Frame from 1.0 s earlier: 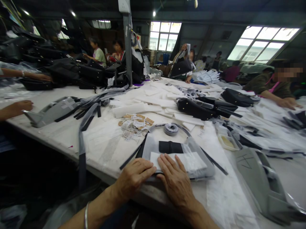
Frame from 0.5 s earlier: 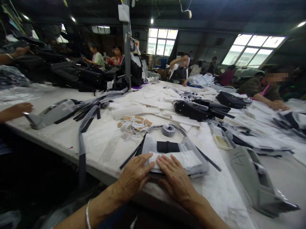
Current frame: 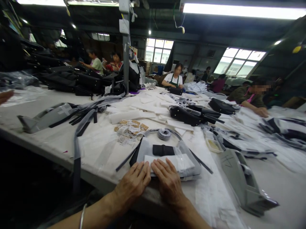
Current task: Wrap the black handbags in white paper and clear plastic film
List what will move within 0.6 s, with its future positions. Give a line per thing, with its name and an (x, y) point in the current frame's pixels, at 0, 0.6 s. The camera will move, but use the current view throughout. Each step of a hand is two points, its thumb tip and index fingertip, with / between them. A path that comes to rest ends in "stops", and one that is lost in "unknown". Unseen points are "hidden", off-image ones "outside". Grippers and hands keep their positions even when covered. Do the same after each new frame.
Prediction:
left hand: (146, 177)/(151, 168) (138, 166)/(151, 164)
right hand: (160, 173)/(151, 165) (151, 168)/(151, 160)

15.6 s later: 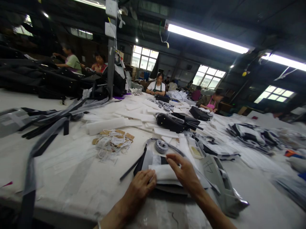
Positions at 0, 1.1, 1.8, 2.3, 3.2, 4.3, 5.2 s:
folded white paper sheet: (170, 174) (173, 172) (173, 173) stops
left hand: (152, 183)/(158, 177) (149, 177)/(155, 175) (153, 183)/(155, 182) (149, 183)/(157, 174) (149, 188)/(157, 184) (150, 186)/(154, 175) (151, 183)/(156, 179)
right hand: (168, 160)/(164, 158) (131, 220)/(129, 226) (157, 200)/(155, 203) (159, 186)/(153, 174) (153, 227)/(145, 228) (156, 166)/(157, 171) (161, 210)/(158, 214)

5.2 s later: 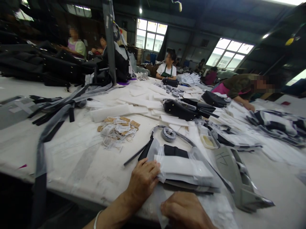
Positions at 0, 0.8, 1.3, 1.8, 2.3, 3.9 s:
folded white paper sheet: (182, 167) (182, 167) (181, 168) (183, 169) (185, 168) (174, 164)
left hand: (157, 173)/(162, 171) (158, 175)/(162, 171) (157, 177)/(159, 172) (152, 163)/(156, 168) (163, 173)/(166, 166) (160, 175)/(165, 167)
right hand: (167, 207)/(164, 210) (167, 189)/(166, 195) (160, 156)/(163, 160) (161, 158)/(163, 162) (160, 156)/(162, 155) (283, 200)/(283, 208)

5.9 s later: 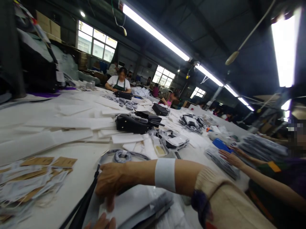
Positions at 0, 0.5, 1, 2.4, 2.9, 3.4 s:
right hand: (109, 211)/(113, 196) (108, 194)/(112, 185) (113, 180)/(110, 182) outside/(112, 219) outside outside/(147, 191)

